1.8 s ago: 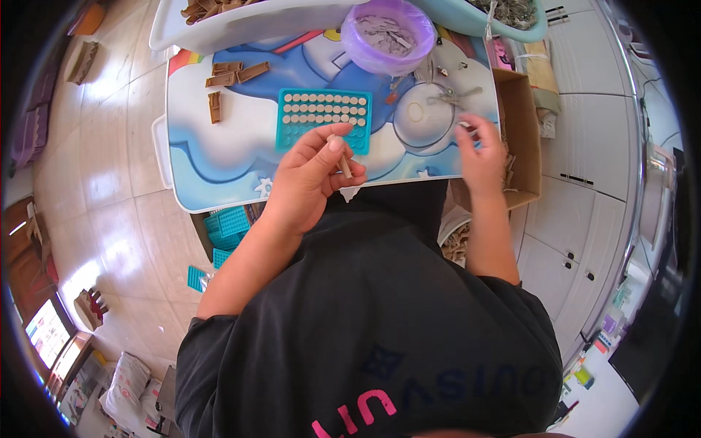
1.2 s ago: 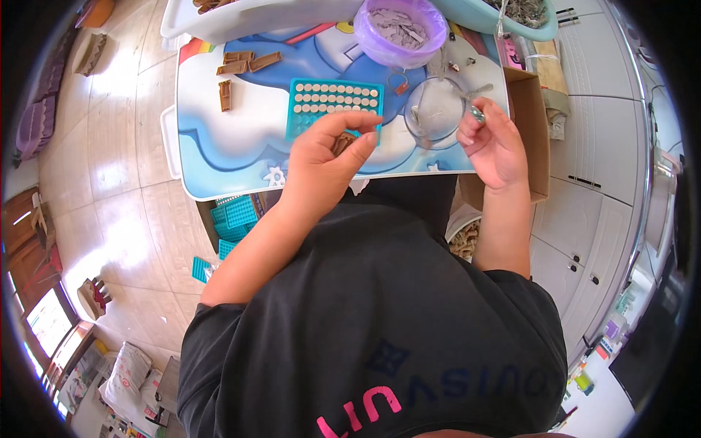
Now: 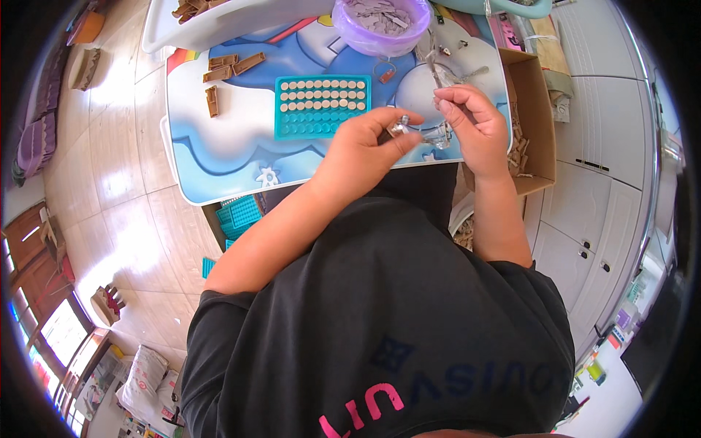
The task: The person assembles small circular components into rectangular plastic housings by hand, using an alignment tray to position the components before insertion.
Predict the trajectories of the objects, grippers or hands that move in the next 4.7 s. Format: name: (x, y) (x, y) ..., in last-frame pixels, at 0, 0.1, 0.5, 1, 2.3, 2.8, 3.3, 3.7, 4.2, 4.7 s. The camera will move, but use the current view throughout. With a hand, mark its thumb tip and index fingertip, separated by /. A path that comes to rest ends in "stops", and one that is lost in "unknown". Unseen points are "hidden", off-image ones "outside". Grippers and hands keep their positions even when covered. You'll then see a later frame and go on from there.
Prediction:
brown rectangular plastic housing: (384, 136) (396, 144) hidden hidden (398, 158) (393, 155) (388, 151) (384, 149) (384, 137) (389, 135)
coiled wire with small metal contact piece: (434, 136) (434, 138) (430, 144) (426, 144) (429, 148) (428, 159) (428, 162) (413, 140) (407, 147) (407, 148)
coiled wire with small metal contact piece: (435, 74) (431, 79) (423, 88) (426, 70) (409, 81) (418, 97) (402, 108) (428, 141) (421, 193) (431, 194)
left hand: (419, 135)/(416, 126) (430, 157)/(420, 136) (420, 155)/(421, 139) (407, 152)/(416, 143) (409, 152)/(419, 141) (404, 159)/(416, 150) (404, 167)/(418, 159) (409, 153)/(405, 138) (419, 144)/(412, 138) (418, 140)/(412, 141)
right hand: (443, 104)/(437, 97) (439, 106)/(434, 98) (442, 117)/(436, 104) (448, 139)/(441, 107) (447, 145)/(457, 117) (448, 143)/(453, 119) (439, 148)/(442, 123) (442, 150)/(429, 126) (437, 141)/(429, 135) (435, 140)/(429, 140)

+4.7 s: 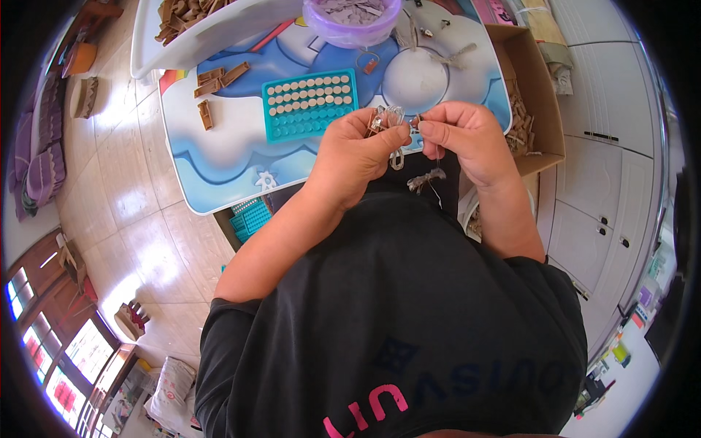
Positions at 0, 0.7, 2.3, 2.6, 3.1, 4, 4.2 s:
brown rectangular plastic housing: (376, 125) (368, 133) (371, 146) (370, 146) (367, 138) stops
coiled wire with small metal contact piece: (395, 136) (391, 120) (392, 133) (391, 134) (387, 130) (390, 147) (391, 147)
coiled wire with small metal contact piece: (426, 180) (437, 180) (465, 165) (461, 165) (457, 165) (449, 170) (450, 172)
left hand: (405, 126)/(400, 128) (400, 134)/(392, 125) (393, 146)/(384, 139) (391, 146)/(383, 139) (392, 138)/(384, 139) (395, 136)/(388, 143) (399, 137)/(390, 140)
right hand: (423, 124)/(418, 125) (425, 119)/(422, 127) (406, 132)/(420, 145) (404, 132)/(418, 145) (405, 131)/(416, 142) (409, 130)/(402, 138) (410, 132)/(404, 140)

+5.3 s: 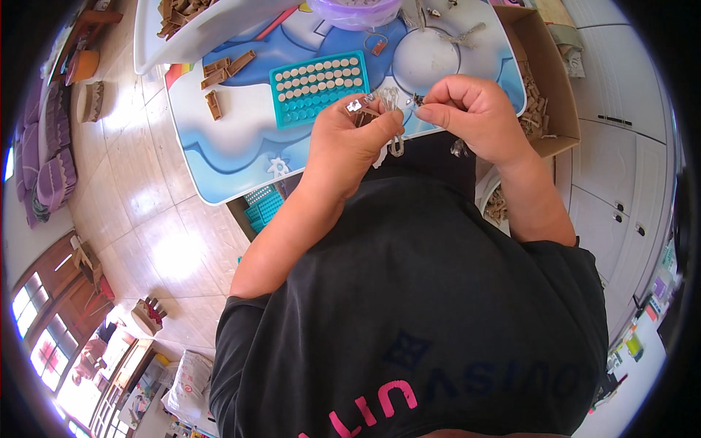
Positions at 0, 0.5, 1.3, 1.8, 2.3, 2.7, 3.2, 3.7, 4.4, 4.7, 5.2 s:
brown rectangular plastic housing: (364, 116) (368, 116) (355, 110) (350, 105) (359, 112) (365, 113) (381, 151) (381, 167) (359, 121) (358, 116) (353, 111)
coiled wire with small metal contact piece: (393, 123) (400, 117) (386, 114) (386, 114) (389, 112) (387, 95) (397, 128) (393, 141) (389, 115) (385, 121) (386, 120)
coiled wire with small metal contact piece: (459, 147) (449, 141) (446, 151) (445, 150) (448, 153) (446, 157) (445, 160) (443, 162) (448, 147) stops
left hand: (401, 115)/(392, 113) (405, 110)/(396, 113) (391, 106)/(386, 112) (389, 103)/(385, 114) (397, 106)/(389, 109) (396, 107)/(386, 107) (387, 123)/(384, 116) (387, 129)/(386, 124) (399, 111)/(394, 112) stops
right hand: (420, 112)/(428, 113) (418, 110)/(427, 110) (422, 100)/(423, 111) (419, 97)/(419, 107) (424, 93)/(418, 109) (422, 92)/(418, 113) (417, 98)/(413, 117) (412, 108)/(410, 120) (418, 105)/(418, 107) stops

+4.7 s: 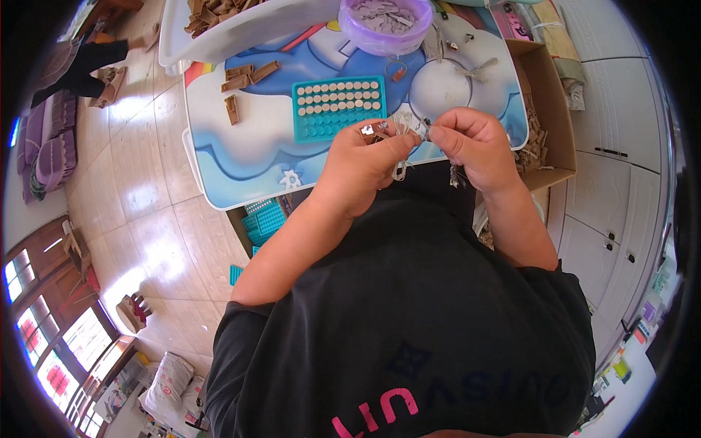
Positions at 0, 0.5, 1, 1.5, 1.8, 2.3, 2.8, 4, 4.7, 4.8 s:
brown rectangular plastic housing: (378, 139) (374, 134) hidden hidden hidden (377, 131) (388, 151) hidden (375, 137) (374, 136)
coiled wire with small metal contact piece: (402, 147) (403, 146) (406, 143) (402, 140) (401, 139) (403, 134) (402, 137) (409, 148) (403, 127) (402, 127)
coiled wire with small metal contact piece: (457, 175) (455, 174) (448, 168) (445, 180) (445, 172) (444, 170) (432, 163) (430, 125) (426, 120) (426, 120)
left hand: (414, 137)/(401, 142) (412, 137)/(397, 138) (409, 134)/(407, 145) (410, 130)/(400, 136) (409, 131)/(413, 132) (412, 127)/(401, 130) (401, 123)/(411, 131) (415, 140)/(412, 143) (409, 139)/(398, 140) (409, 137)/(397, 138)
right hand: (434, 133)/(431, 136) (432, 134)/(430, 134) (429, 134)/(430, 131) (431, 121)/(419, 129) (433, 120)/(426, 121) (436, 120)/(428, 121) (429, 127)/(429, 119) (437, 148)/(435, 140) (431, 151)/(430, 140) (431, 152)/(429, 141)

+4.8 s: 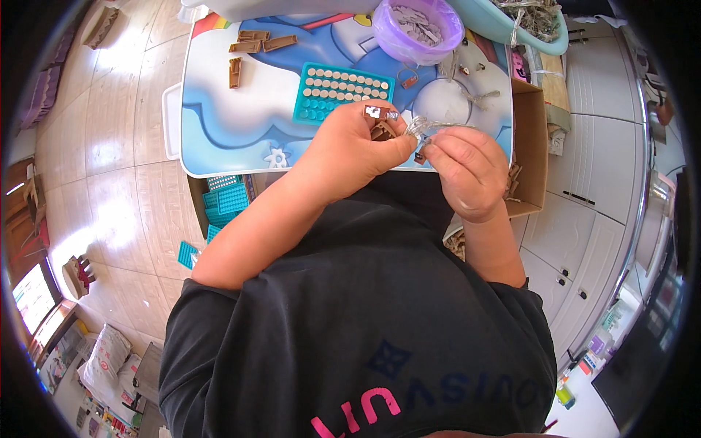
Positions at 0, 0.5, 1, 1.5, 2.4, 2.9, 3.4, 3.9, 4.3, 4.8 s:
brown rectangular plastic housing: (382, 131) hidden hidden hidden (360, 128) (371, 141) (382, 154) (392, 166) (381, 141) (347, 137)
coiled wire with small metal contact piece: (412, 130) (388, 151) (391, 154) (398, 156) (419, 159) (425, 166) (433, 156) (425, 167) (403, 170) (390, 140)
coiled wire with small metal contact piece: (434, 129) (445, 120) (424, 135) (423, 147) (432, 167) (433, 168) (433, 168) (433, 169) (414, 202) (492, 83)
left hand: (416, 141)/(403, 139) (405, 133)/(400, 141) (409, 135)/(404, 146) (411, 138)/(406, 155) (394, 132)/(400, 103) (399, 171)/(421, 155) (404, 174)/(417, 165) (414, 168)/(412, 158) (417, 157)/(410, 159) (378, 134)/(385, 133)
right hand: (430, 160)/(434, 149) (431, 152)/(433, 147) (437, 149)/(437, 145) (428, 155)/(429, 138) (444, 161)/(437, 150) (436, 167)/(429, 157) (436, 173)/(436, 158) (436, 174)/(444, 160) (456, 155)/(465, 147) (448, 129)/(451, 115)

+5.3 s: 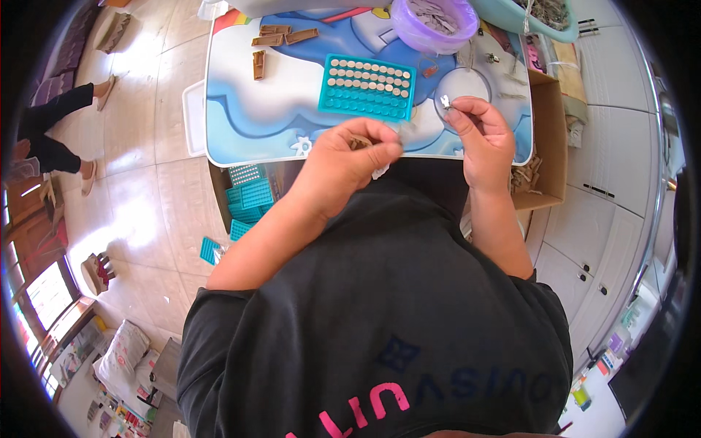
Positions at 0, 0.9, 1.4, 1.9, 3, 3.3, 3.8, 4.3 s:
brown rectangular plastic housing: (359, 143) (363, 145) (300, 116) (380, 135) (382, 142) (377, 134) (366, 121) (351, 110)
coiled wire with small metal contact piece: (403, 134) (335, 113) (388, 210) (364, 207) (358, 199) (362, 195) (365, 194) (371, 171)
left hand: (397, 146)/(394, 140) (402, 144)/(391, 135) (279, 78)/(320, 78) (355, 103)/(392, 101) (374, 111)/(392, 104) (371, 109)/(389, 105) (356, 101)/(361, 93) (337, 94)/(338, 81)
right hand: (453, 113)/(455, 103) (412, 133)/(419, 122) (428, 140)/(428, 133) (394, 129)/(396, 119) (399, 126)/(401, 120) (392, 135)/(400, 126) (370, 163)/(388, 145) (394, 162)/(405, 152)

